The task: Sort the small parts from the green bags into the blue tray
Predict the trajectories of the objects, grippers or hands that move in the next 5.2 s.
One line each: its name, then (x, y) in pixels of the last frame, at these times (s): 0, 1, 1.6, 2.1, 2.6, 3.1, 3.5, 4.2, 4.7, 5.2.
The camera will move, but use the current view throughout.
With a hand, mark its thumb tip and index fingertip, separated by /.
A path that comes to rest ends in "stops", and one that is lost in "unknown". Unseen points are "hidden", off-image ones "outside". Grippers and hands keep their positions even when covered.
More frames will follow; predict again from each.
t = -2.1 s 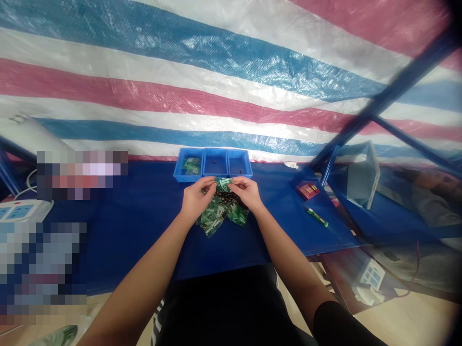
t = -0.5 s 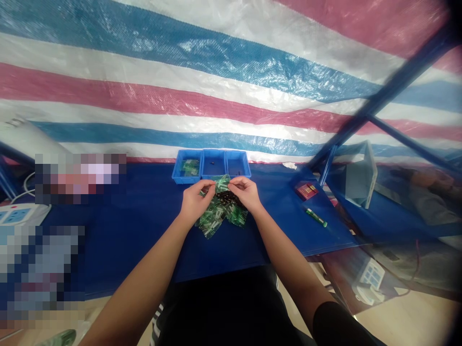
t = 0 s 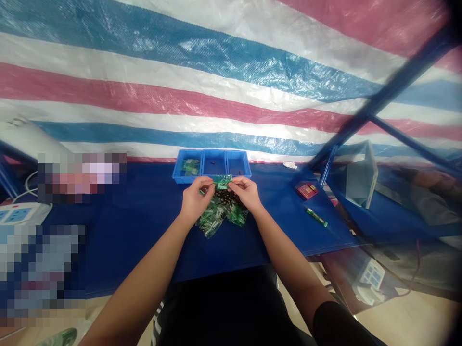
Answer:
left hand: (214, 187)/(212, 182) (214, 187)/(215, 184) (213, 188)/(216, 184) (215, 188)/(211, 174) (221, 192)/(222, 187) (221, 193)/(222, 193) (214, 188)/(214, 189) (214, 187)/(215, 184) (215, 188)/(213, 181) (217, 188)/(217, 187)

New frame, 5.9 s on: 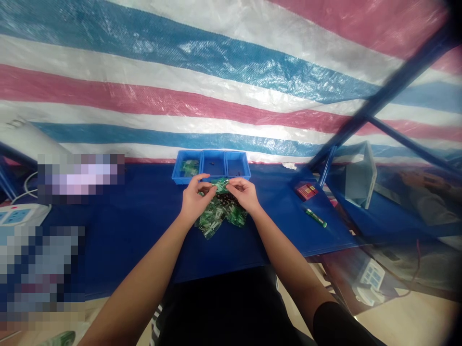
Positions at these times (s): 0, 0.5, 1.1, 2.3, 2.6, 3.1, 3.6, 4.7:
small green plastic bag: (222, 185) (219, 184) (190, 169) stops
left hand: (216, 189)/(210, 177) (215, 187)/(212, 178) (192, 179)/(194, 176) (219, 193)/(223, 190) (219, 194)/(220, 192) (218, 192)/(219, 191) stops
right hand: (227, 187)/(229, 183) (233, 181)/(230, 178) (222, 196)/(220, 191) (224, 191)/(222, 187) (222, 193)/(221, 188) (222, 193)/(220, 189) (224, 192)/(221, 187) (225, 190)/(222, 185)

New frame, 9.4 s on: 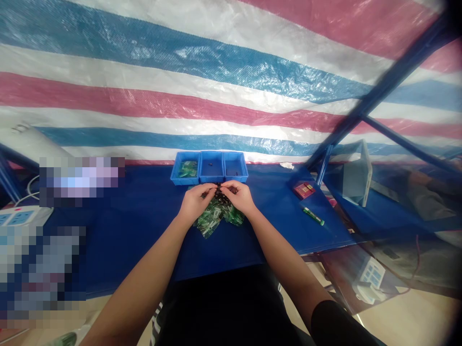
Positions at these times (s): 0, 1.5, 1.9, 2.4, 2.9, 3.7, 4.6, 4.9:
small black part: (219, 186) (233, 173) stops

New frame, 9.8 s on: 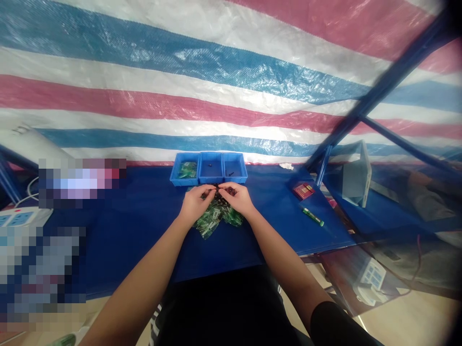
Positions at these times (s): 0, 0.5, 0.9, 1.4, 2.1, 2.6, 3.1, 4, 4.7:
small black part: (217, 188) (218, 187) (218, 189) (219, 189) (219, 187) (219, 187) (218, 188) (218, 187) (236, 176)
right hand: (221, 191)/(219, 187) (221, 191)/(220, 187) (221, 191)/(219, 187) (221, 192)/(220, 186) (221, 190)/(220, 186) (222, 189)/(222, 186) (222, 189)/(223, 186) (221, 190)/(221, 186) (239, 178)/(239, 176)

